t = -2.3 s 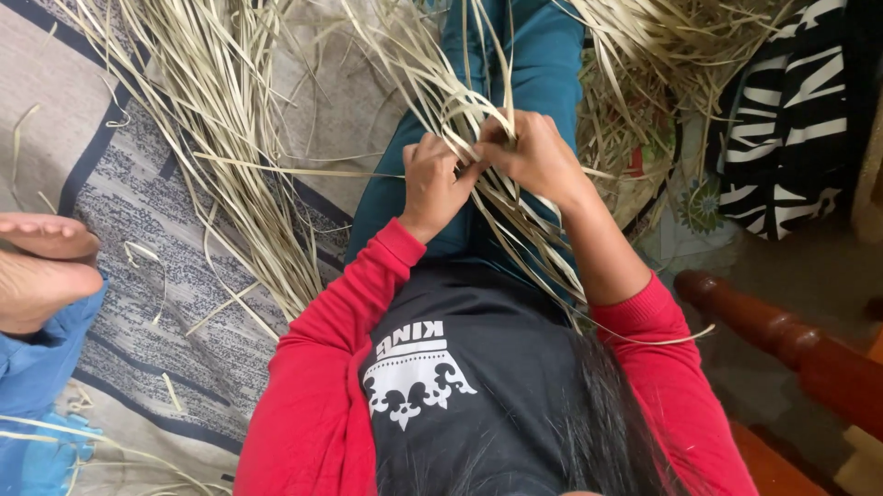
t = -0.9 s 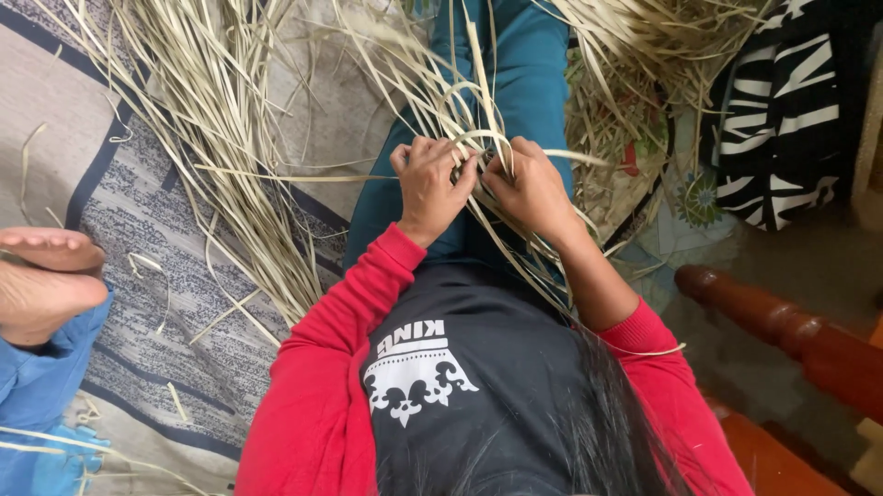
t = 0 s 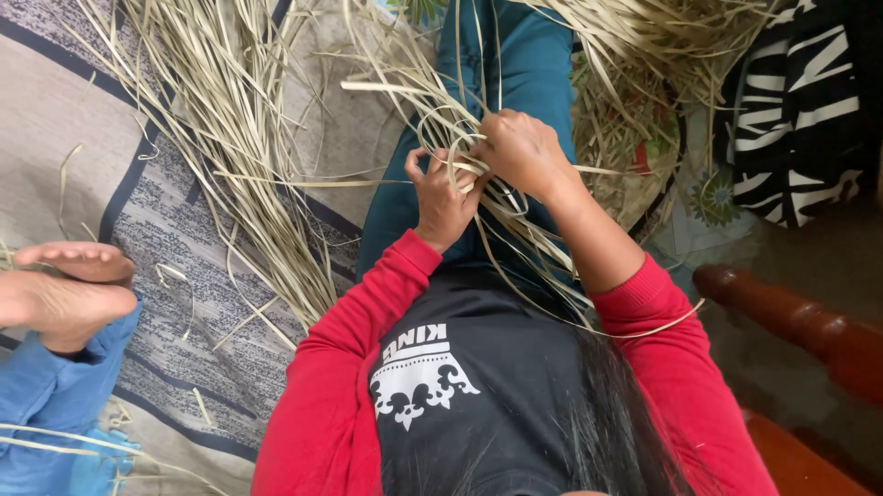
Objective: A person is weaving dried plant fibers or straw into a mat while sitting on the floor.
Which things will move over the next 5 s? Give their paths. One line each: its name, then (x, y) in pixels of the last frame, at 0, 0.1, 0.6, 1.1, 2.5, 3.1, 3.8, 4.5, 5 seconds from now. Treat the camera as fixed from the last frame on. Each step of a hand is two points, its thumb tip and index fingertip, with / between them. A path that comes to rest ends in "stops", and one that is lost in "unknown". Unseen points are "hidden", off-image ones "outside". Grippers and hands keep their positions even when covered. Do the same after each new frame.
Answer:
partly woven straw piece: (472, 157) (472, 159) (470, 155) (481, 170) (491, 181) (488, 184) (492, 184) (466, 187) (460, 192)
left hand: (491, 166)/(481, 177) (490, 166)/(480, 177) (493, 165)/(477, 175) (488, 171)/(476, 171) (488, 180)/(489, 180) (487, 182)/(489, 176) (501, 165)/(487, 172) (296, 162)/(376, 146) (443, 202)/(448, 190)
right hand: (482, 143)/(501, 151) (482, 145)/(503, 152) (481, 155)/(489, 151) (496, 190)/(507, 185) (668, 293)/(704, 256) (503, 213)/(513, 169) (492, 253)/(515, 208) (509, 207)/(506, 174) (453, 209)/(480, 184)

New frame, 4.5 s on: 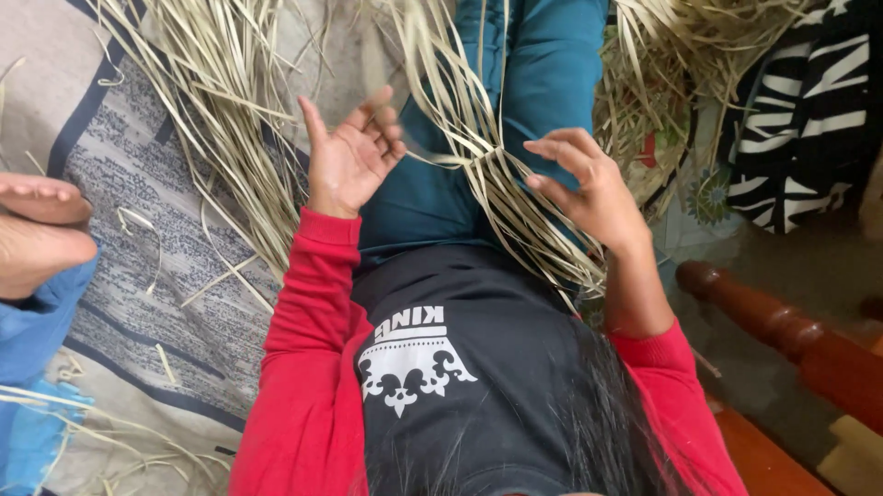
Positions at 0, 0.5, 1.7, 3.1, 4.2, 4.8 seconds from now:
partly woven straw piece: (484, 158) (477, 163) (486, 162) (491, 152) (480, 162) (487, 187)
left hand: (295, 102)/(388, 97) (453, 170)/(462, 159) (480, 161)/(458, 160) (484, 159)/(486, 131) (414, 150)/(390, 131) outside
right hand: (526, 186)/(530, 150) (463, 180)/(499, 157) (466, 174)/(495, 151) (468, 162)/(507, 146) (500, 213)/(514, 199) (526, 233)/(528, 222)

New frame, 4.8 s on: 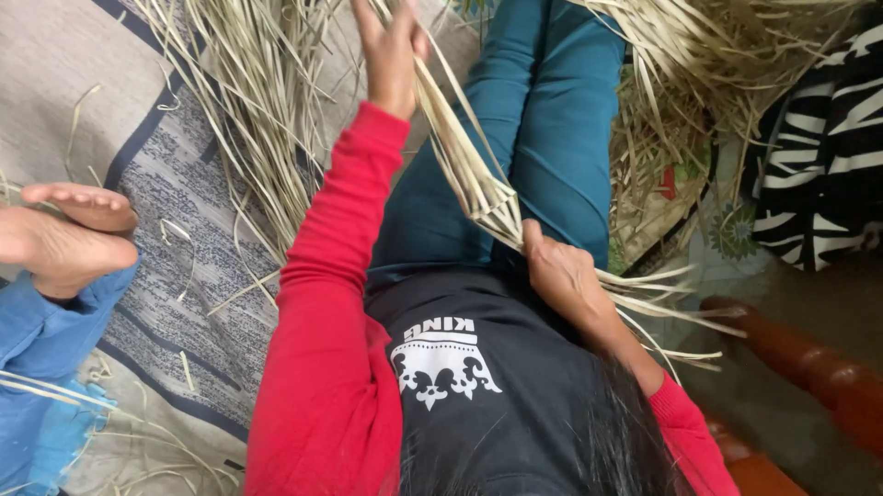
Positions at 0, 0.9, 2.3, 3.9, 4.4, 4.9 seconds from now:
partly woven straw piece: (494, 207) (484, 172) (492, 168) (552, 207) stops
left hand: (414, 26)/outside (445, 167)/(440, 166) (375, 115)/(353, 91) (403, 147)/(414, 144) (338, 44)/outside outside
right hand: (532, 250)/(534, 240) (532, 237)/(531, 187) (545, 228)/(542, 182) unknown

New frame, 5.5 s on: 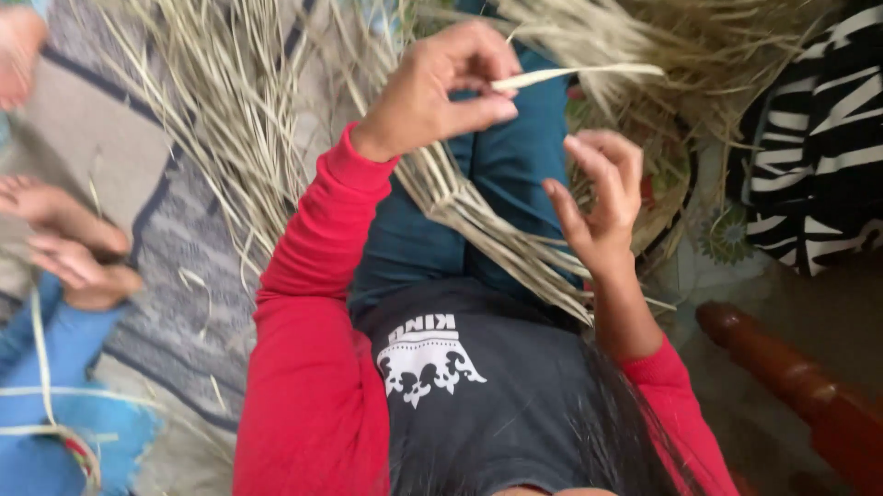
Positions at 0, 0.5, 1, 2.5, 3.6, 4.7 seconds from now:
partly woven straw piece: (448, 201) (448, 201) (471, 192) (476, 176) (490, 183) (503, 192)
single long straw strip: (531, 79) (460, 116) (461, 196) hidden hidden hidden
left hand: (501, 110)/(494, 84) (466, 177)/(457, 184) (461, 198)/(442, 196) (454, 179)/(452, 184) (475, 207)/(470, 181) (481, 205)/(480, 187)
right hand: (541, 183)/(563, 145) (491, 193)/(490, 189) (492, 190)/(492, 186) (486, 184)/(487, 170) (501, 205)/(504, 194) (507, 188)/(501, 183)

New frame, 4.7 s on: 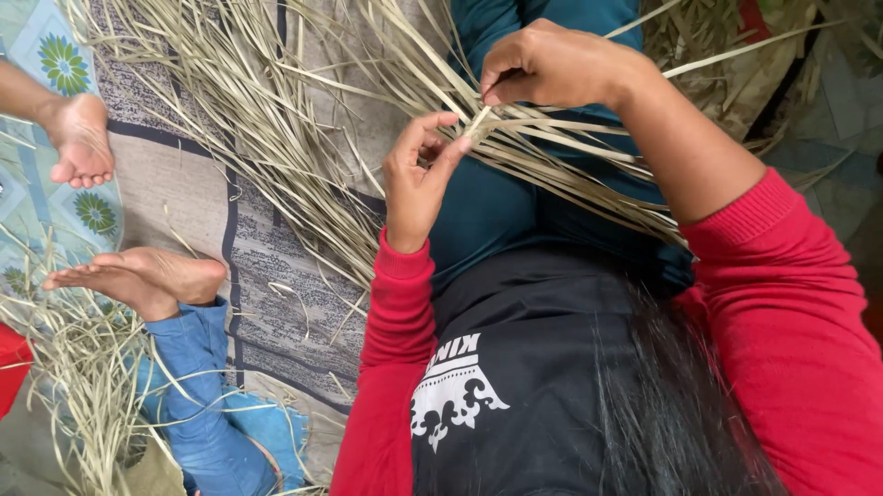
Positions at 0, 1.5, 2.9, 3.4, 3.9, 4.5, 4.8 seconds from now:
partly woven straw piece: (479, 125) (467, 145) (424, 127) stops
single long straw strip: hidden hidden (378, 48) outside outside (433, 150) (424, 172)
left hand: (468, 144)/(457, 122) (453, 153)/(461, 142) outside unknown
right hand: (498, 97)/(489, 95) (480, 131)/(470, 127) (427, 83)/(391, 23) (379, 27)/(385, 66) outside (456, 128)/(438, 107) (428, 170)/(430, 169)

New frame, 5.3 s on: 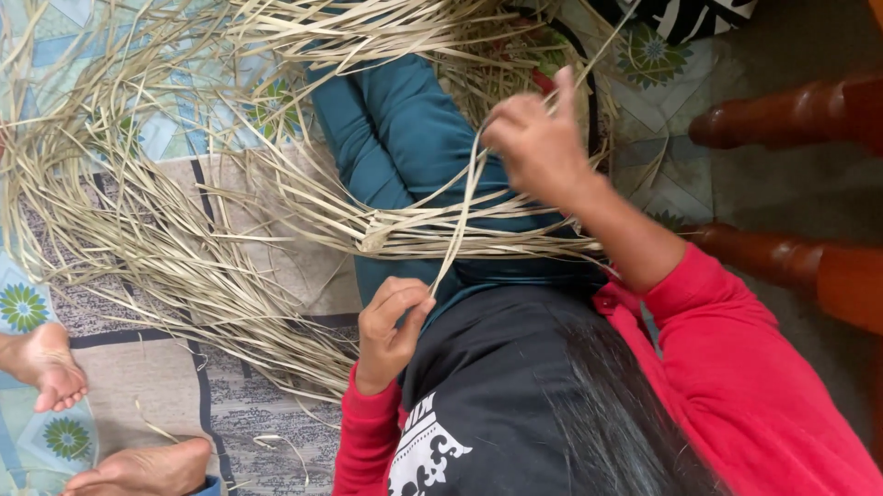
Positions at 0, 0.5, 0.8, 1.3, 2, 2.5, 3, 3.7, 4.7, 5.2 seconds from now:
single long straw strip: (464, 214) (480, 206) (505, 172) (508, 174) (507, 192) (455, 266) hidden hidden hidden (384, 167)
left hand: (433, 297)/(435, 298) (426, 295)/(430, 289) (446, 284)/(450, 284) (450, 289)/(449, 296) (437, 305)/(447, 302) (452, 286)/(451, 284) (69, 363)/(77, 362) (372, 229)/(369, 230) (381, 239)/(370, 235) (383, 233)/(382, 234)
right hand: (497, 134)/(495, 142) (556, 56)/(525, 40) (450, 259)/(436, 278) (441, 260)/(446, 256) outside (466, 260)/(461, 259) outside (387, 219)/(381, 214) (378, 228)/(366, 218) (387, 244)/(387, 249)

